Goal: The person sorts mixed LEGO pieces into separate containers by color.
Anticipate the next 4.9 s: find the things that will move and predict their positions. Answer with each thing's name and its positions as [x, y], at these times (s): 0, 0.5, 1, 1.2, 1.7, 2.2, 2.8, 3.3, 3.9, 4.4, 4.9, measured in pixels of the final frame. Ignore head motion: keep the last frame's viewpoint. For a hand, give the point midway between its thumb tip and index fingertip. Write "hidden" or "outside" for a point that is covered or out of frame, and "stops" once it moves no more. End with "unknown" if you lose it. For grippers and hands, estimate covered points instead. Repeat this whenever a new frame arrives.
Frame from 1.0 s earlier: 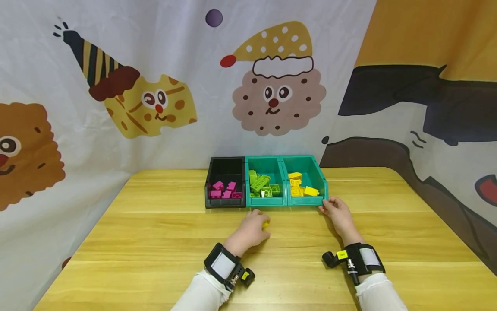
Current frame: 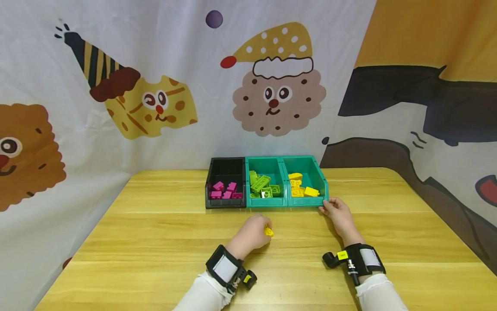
small yellow LEGO brick: [269, 232] [275, 222] [276, 215] [277, 206] [280, 193] [295, 186] hidden hidden hidden hidden hidden
left hand: [272, 236] [281, 225] [283, 216] [284, 207] [287, 194] [300, 189] [303, 191] [301, 189] [309, 196] [309, 191] [296, 204]

